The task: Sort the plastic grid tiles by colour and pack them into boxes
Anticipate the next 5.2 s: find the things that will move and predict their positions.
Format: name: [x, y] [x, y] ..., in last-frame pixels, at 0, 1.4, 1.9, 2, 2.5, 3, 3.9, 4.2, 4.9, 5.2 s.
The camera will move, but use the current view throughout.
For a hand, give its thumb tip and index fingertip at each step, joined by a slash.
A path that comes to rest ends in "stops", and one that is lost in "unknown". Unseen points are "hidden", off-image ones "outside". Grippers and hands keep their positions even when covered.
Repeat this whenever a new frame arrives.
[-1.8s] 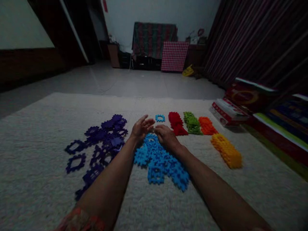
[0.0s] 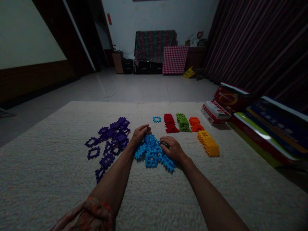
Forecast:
left hand: [149, 128]/[149, 126] [151, 128]/[150, 126] [153, 130]/[153, 127] stops
right hand: [161, 145]/[159, 143] [162, 145]/[159, 143] [162, 145]/[159, 142] [162, 145]/[159, 142] [159, 146]/[158, 139] [148, 169]/[148, 141] [148, 163]/[150, 140] [148, 163]/[150, 140] stops

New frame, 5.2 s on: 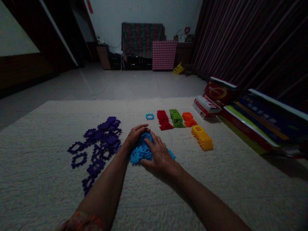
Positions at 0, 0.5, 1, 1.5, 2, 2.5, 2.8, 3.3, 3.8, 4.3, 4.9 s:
light blue frame tile: hidden hidden hidden hidden hidden hidden hidden hidden [140, 130] [141, 126] [146, 130]
left hand: [146, 128]/[148, 126] [146, 128]/[147, 125] [145, 127]/[147, 125] [144, 127]/[146, 124] [144, 128]/[145, 123] [144, 134]/[145, 124] [145, 133]/[145, 124] [143, 132]/[142, 123] [140, 129]/[137, 121] [139, 127]/[137, 119] [132, 125]/[130, 121]
right hand: [143, 162]/[144, 139] [143, 162]/[144, 139] [143, 162]/[144, 140] [146, 158]/[145, 138] [146, 156]/[146, 138] [150, 151]/[146, 138] [148, 151]/[146, 138] [143, 160]/[142, 141] [144, 159]/[144, 145] [143, 127]/[143, 123] [150, 130]/[144, 125]

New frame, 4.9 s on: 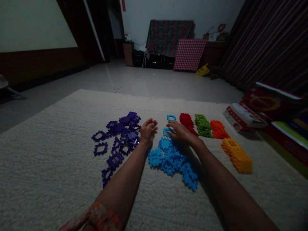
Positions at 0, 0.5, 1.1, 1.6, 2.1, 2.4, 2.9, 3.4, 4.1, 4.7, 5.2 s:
light blue frame tile: [167, 132] [167, 130] [167, 130] [171, 116] [171, 117] [171, 117] [171, 117] [171, 117] [171, 117] [171, 117] hidden
light blue solid tile: [165, 144] [165, 144] [165, 144] [165, 144] [165, 144] [165, 144] [164, 144] [164, 142] [167, 130] [167, 136] [172, 117]
left hand: [154, 124]/[152, 119] [155, 124]/[152, 119] [154, 123]/[152, 120] [155, 123]/[153, 120] [156, 124]/[154, 120] [155, 123]/[153, 120] [155, 123]/[154, 120] [144, 120]/[145, 118] [144, 120]/[147, 119] [146, 120]/[147, 119] [147, 120]/[148, 118]
right hand: [171, 133]/[165, 126] [171, 136]/[162, 129] [171, 134]/[164, 127] [173, 118]/[170, 115] [171, 120]/[170, 117] [171, 126]/[168, 121] [164, 146]/[163, 140] [166, 141]/[165, 141] [169, 128]/[171, 129] [170, 142]/[169, 137] [173, 122]/[170, 116]

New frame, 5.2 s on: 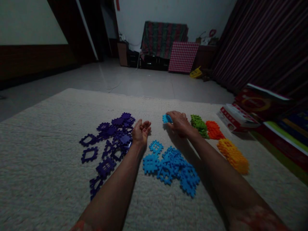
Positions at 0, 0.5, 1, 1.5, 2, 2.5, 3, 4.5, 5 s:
light blue frame tile: [156, 147] [156, 147] [156, 147] [156, 147] [163, 133] [165, 138] [167, 117] stops
light blue window grid tile: [151, 164] [151, 164] [151, 164] [151, 164] [151, 164] [151, 164] [151, 164] [154, 146] [160, 139]
right hand: [168, 124]/[166, 117] [169, 121]/[165, 114] [169, 122]/[164, 116] [159, 149]/[151, 142] [166, 134]/[164, 133] [166, 144]/[162, 138] [168, 119]/[164, 113] [160, 153]/[156, 147] [163, 146]/[159, 136]

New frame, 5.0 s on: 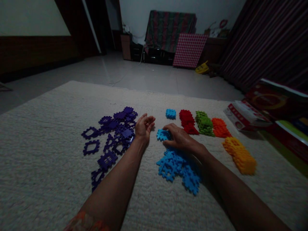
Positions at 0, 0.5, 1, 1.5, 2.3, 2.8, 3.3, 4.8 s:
light blue window grid tile: [163, 134] [171, 116] [171, 112] [171, 112] hidden hidden hidden hidden
light blue solid tile: [163, 137] [166, 136] [166, 136] [165, 135] [171, 116] [171, 111] stops
right hand: [166, 141]/[162, 132] [172, 122]/[169, 114] [174, 116]/[171, 108] [167, 143]/[163, 133] [170, 124]/[169, 114] [172, 114]/[171, 106] [173, 156]/[165, 140] [168, 158]/[163, 150]

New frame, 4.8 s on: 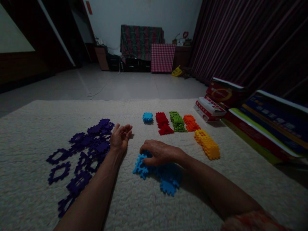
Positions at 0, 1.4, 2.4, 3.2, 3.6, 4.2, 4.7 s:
pile of light blue tiles: [159, 170] [164, 174] stops
light blue frame tile: hidden [145, 143] hidden [146, 120] stops
light blue frame tile: hidden [140, 150] [136, 146] [136, 146] [136, 146] [136, 146] [135, 141]
right hand: [146, 162]/[141, 156] [146, 142]/[143, 142] unknown

